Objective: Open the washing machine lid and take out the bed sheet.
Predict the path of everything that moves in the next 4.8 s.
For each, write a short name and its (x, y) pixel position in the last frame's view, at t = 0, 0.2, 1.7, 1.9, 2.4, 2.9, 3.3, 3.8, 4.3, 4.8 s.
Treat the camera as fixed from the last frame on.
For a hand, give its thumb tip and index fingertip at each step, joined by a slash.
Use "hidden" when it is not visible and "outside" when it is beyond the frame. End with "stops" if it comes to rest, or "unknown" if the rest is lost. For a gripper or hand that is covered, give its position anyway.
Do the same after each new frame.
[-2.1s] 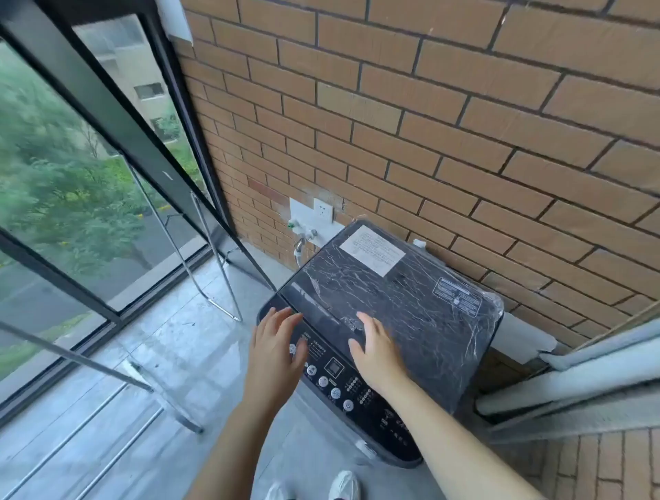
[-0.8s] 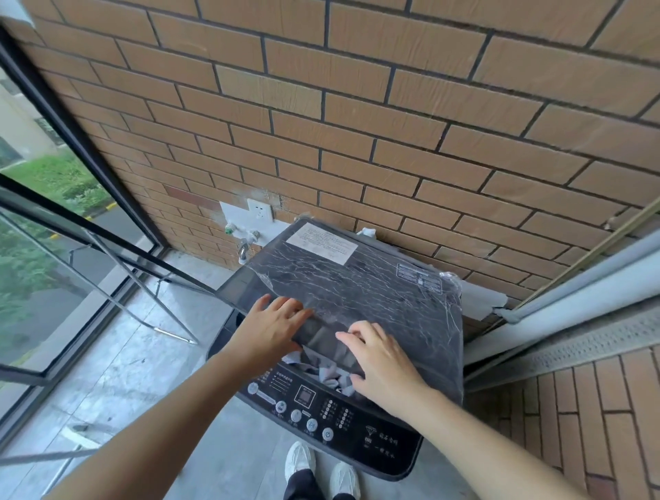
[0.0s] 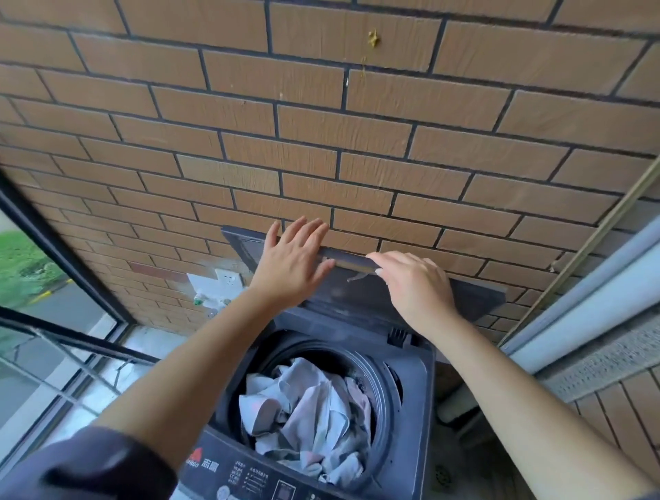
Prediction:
dark translucent washing machine lid: (356, 286) (361, 276) (364, 267) (369, 263) stops
gray floral bed sheet: (309, 421) (309, 421) (309, 421) (309, 421) (309, 421) (306, 412) (306, 400) (309, 388) (308, 375) (284, 380)
left hand: (332, 257)/(322, 225) (336, 244)/(333, 206) (327, 243)/(331, 200) (309, 299)/(316, 266) (295, 401)/(294, 360) (285, 400)/(291, 404) (302, 372)/(313, 368) (325, 387)/(325, 362) (328, 352)/(330, 334) (286, 329)/(295, 325)
right hand: (384, 272)/(372, 259) (389, 244)/(378, 232) (387, 246)/(382, 216) (375, 293)/(363, 266) (342, 393)/(334, 362) (328, 434)/(325, 384) (308, 395)/(307, 371) (320, 367)/(317, 352) (329, 394)/(329, 382) (334, 325)/(324, 322)

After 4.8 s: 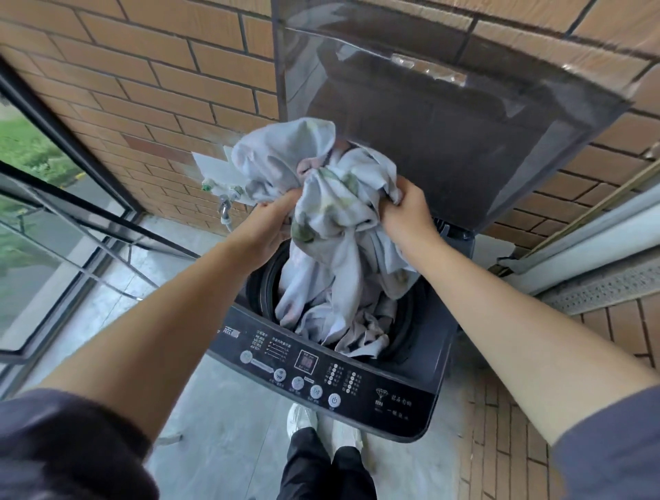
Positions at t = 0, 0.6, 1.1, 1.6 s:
gray floral bed sheet: (330, 227) (342, 186) outside (387, 121)
left hand: (318, 191)/(327, 192) (372, 190)/(362, 170) outside (317, 82)/(315, 110)
right hand: (375, 194)/(365, 187) (381, 106)/(385, 71) (342, 205)/(370, 173) (493, 54)/(491, 30)

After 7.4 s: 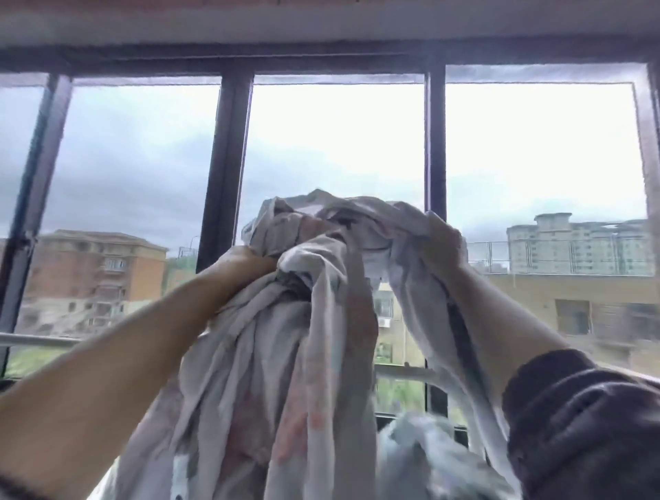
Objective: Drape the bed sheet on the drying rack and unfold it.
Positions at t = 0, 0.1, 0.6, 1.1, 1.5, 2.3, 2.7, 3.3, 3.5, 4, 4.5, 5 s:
gray floral bed sheet: (304, 345) (299, 361) (302, 426) (314, 436) (316, 476) outside stops
left hand: (283, 261)/(265, 266) (290, 288)/(276, 286) (294, 315)/(282, 314) (285, 338)/(261, 329) (275, 407)/(257, 392) outside outside unknown
right hand: (424, 225)/(419, 228) (396, 288)/(395, 282) (341, 326)/(340, 338) (356, 304)/(355, 314) (356, 379)/(353, 375) outside/(458, 499) unknown

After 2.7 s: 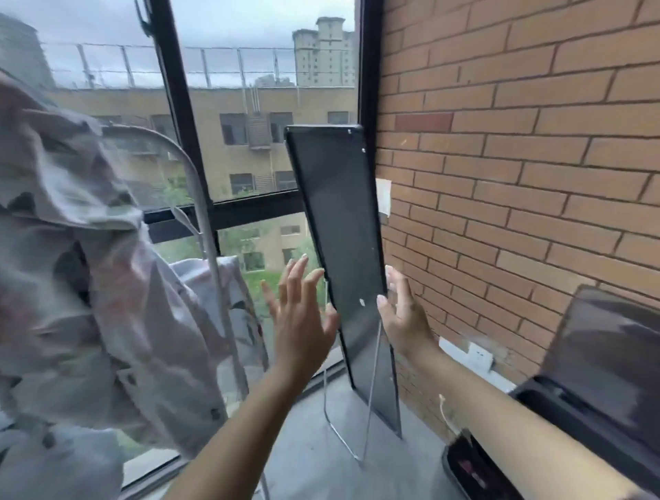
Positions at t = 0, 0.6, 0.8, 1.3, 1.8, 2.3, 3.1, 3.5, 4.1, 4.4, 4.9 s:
dark translucent washing machine lid: (614, 361) (614, 361) (614, 361) outside outside (657, 483) (630, 498) (630, 498) (630, 498) hidden hidden
gray floral bed sheet: (98, 304) (98, 304) (98, 304) (98, 304) (98, 304) (98, 304) (98, 304) (98, 304) (98, 304) (98, 304) outside
left hand: (328, 307)/(321, 271) (622, 342)/(633, 309) outside outside (620, 393)/(646, 390) outside/(576, 497) outside (439, 469)/(446, 446) (174, 412)/(187, 386) (176, 316)/(185, 299) (204, 278)/(206, 270)
right hand: (381, 296)/(385, 266) outside outside outside outside outside outside (481, 477)/(469, 449) (246, 384)/(242, 361) (248, 303)/(259, 278) (252, 238)/(249, 243)

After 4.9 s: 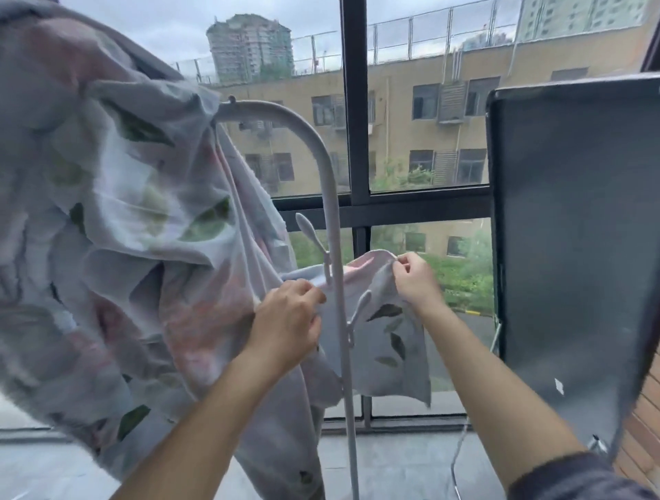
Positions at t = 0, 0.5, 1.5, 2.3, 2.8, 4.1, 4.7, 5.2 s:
gray floral bed sheet: (165, 268) (147, 284) (176, 221) (153, 217) (159, 210) (158, 233) (133, 236) (112, 255)
left hand: (315, 311)/(323, 298) (281, 199)/(281, 205) outside outside (33, 48)/(43, 59) outside outside outside
right hand: (397, 259)/(393, 263) (325, 142)/(315, 142) (166, 42)/(169, 59) (48, 61)/(82, 97) (72, 77)/(85, 84) outside/(17, 102) outside/(25, 103) outside

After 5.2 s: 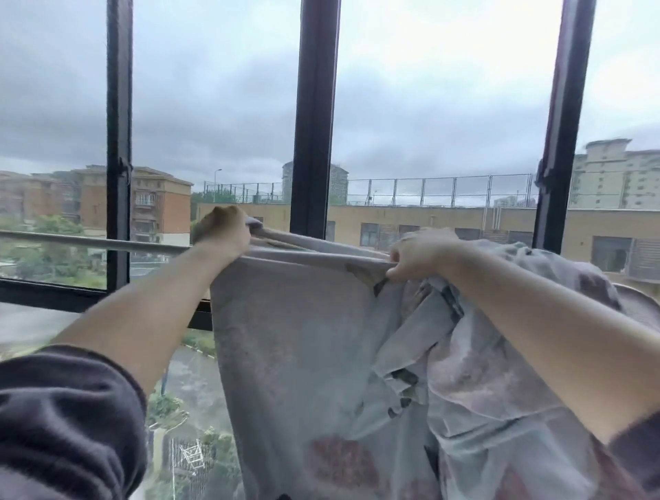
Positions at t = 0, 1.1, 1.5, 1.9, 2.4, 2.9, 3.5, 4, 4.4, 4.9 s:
gray floral bed sheet: (397, 371) (352, 343) (387, 353) (385, 353) (381, 330) (358, 337) (370, 363) (389, 366) (396, 378) (386, 374)
right hand: (388, 271)/(395, 265) (495, 230)/(486, 215) (496, 240)/(469, 223) (491, 242)/(467, 226) (537, 212)/(523, 198) (546, 221)/(547, 215) (540, 253)/(539, 231) (608, 267)/(575, 238) (618, 291)/(645, 250) (558, 250)/(532, 248)

